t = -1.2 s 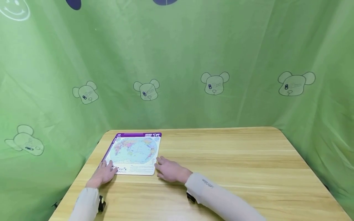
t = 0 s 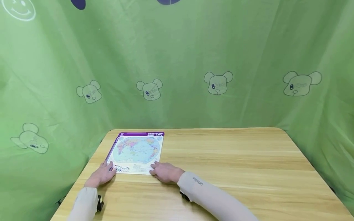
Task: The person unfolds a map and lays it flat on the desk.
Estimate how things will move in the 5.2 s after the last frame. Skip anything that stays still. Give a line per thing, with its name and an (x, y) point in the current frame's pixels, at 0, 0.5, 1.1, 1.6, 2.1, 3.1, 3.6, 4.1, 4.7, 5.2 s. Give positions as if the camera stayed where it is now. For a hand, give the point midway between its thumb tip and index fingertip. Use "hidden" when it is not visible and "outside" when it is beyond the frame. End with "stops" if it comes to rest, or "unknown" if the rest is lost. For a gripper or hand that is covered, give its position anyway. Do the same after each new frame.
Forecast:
world map with purple border: (136, 152) (140, 153) (147, 154) (153, 155) (158, 155) (169, 156) (175, 157) (180, 157) (185, 158) (189, 159)
left hand: (124, 165) (129, 167) (135, 167) (140, 168) (145, 169) (154, 170) (159, 170) (164, 171) (169, 172) (174, 173)
right hand: (162, 175) (165, 175) (170, 177) (176, 178) (181, 179) (193, 181) (200, 183) (206, 184) (213, 185) (219, 185)

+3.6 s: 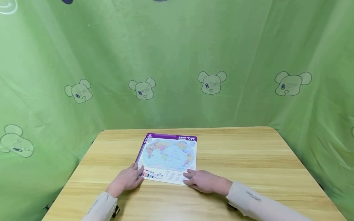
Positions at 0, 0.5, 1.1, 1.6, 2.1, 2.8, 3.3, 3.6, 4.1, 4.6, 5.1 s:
world map with purple border: (169, 158) (174, 158) (179, 158) (183, 159) (187, 159) stops
left hand: (153, 171) (158, 172) (163, 173) (168, 174) (171, 174) (173, 174) (174, 175) (175, 176) (177, 178) (178, 179) (179, 180)
right hand: (194, 183) (201, 184) (207, 185) (213, 185) (217, 185) (218, 183) (219, 180) (220, 179) (221, 176) (222, 174) (223, 171)

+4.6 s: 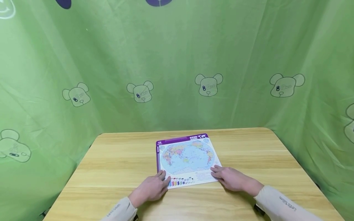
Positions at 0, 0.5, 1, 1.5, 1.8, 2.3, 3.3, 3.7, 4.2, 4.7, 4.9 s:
right hand: (221, 174) (223, 172) (223, 170) (223, 169) (223, 168) (223, 168) (223, 168) (222, 168) (222, 168) (221, 166) (222, 165)

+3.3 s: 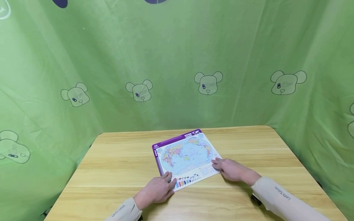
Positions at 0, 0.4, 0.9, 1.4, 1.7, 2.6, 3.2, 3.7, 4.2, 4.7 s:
left hand: (184, 184) (184, 184) (183, 187) (185, 189) (186, 190) (187, 191) (191, 192) (193, 193) (192, 193) (186, 183)
right hand: (224, 166) (223, 166) (223, 166) (223, 164) (223, 163) (222, 162) (222, 160) (223, 158) (223, 158) (217, 160)

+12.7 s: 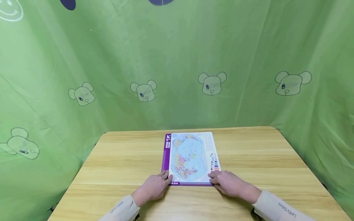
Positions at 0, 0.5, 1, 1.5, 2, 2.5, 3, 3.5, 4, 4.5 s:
right hand: (220, 183) (221, 183) (220, 182) (219, 183) (220, 183) (220, 182) (216, 184) (198, 183) (191, 183) (189, 183)

